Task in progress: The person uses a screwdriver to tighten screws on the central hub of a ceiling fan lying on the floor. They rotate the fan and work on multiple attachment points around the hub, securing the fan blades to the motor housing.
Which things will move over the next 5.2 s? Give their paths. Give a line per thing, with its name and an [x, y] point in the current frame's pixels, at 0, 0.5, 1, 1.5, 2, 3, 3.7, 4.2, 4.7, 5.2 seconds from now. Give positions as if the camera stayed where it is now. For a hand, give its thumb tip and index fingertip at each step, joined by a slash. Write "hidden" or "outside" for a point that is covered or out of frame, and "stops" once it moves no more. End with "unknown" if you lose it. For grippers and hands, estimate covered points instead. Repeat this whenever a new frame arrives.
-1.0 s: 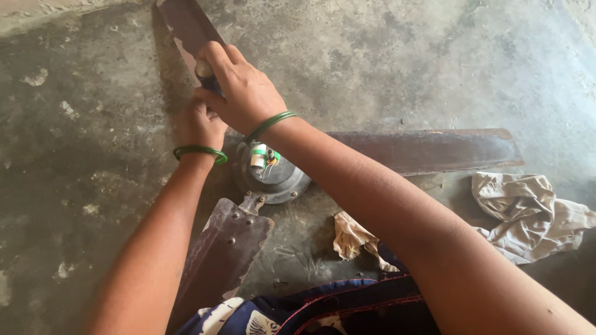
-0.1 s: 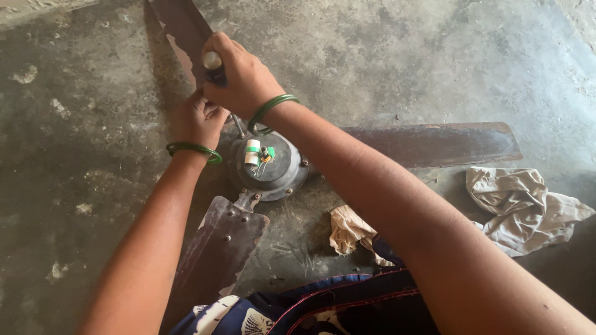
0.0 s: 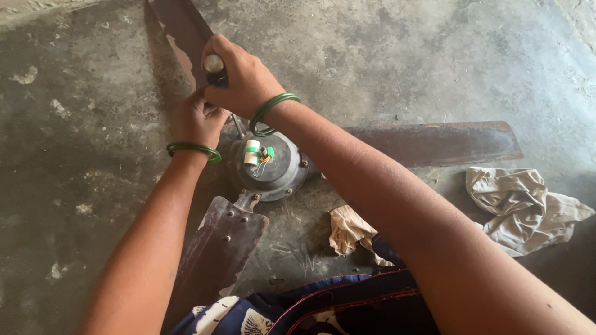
blue-handled screwdriver: [219, 82] [218, 78] [215, 87] [215, 79] [219, 77] [211, 85] [213, 85] [212, 91] [217, 95] [219, 95]
left hand: [229, 105]/[221, 95] [230, 101]/[223, 93] [229, 103]/[217, 92] [232, 96]/[214, 83] [232, 102]/[231, 94] [236, 105]/[231, 97] [238, 105]/[231, 95] [238, 104]/[224, 91] [238, 107]/[229, 98] [245, 108]/[237, 100]
right hand: [208, 89]/[208, 56] [210, 89]/[210, 52] [208, 98]/[209, 64] [201, 91]/[204, 52] [205, 91]/[205, 50] [193, 100]/[190, 60] [199, 100]/[187, 57] [193, 97]/[189, 55] [198, 102]/[201, 62] [195, 102]/[199, 71]

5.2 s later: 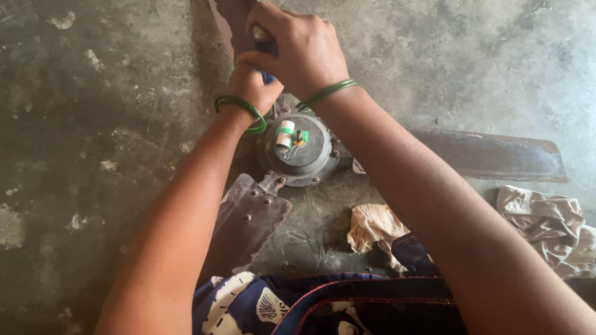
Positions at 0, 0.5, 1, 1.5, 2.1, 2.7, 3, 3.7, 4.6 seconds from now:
blue-handled screwdriver: [267, 58] [267, 62] [266, 59] [264, 62] [263, 68] [272, 57] [273, 52] [259, 66] [272, 61]
left hand: [288, 77]/[281, 68] [284, 78]/[277, 65] [280, 69]/[274, 55] [285, 71]/[284, 58] [285, 74]/[289, 66] [284, 74]/[286, 80] [277, 55]/[288, 56] [282, 79]/[283, 74] [292, 68]/[296, 70]
right hand: [246, 61]/[258, 27] [251, 64]/[262, 23] [270, 51]/[251, 14] [256, 60]/[250, 19] [249, 78]/[242, 41] [258, 61]/[276, 26] [252, 54]/[271, 22] [247, 74]/[248, 39] [265, 76]/[256, 37]

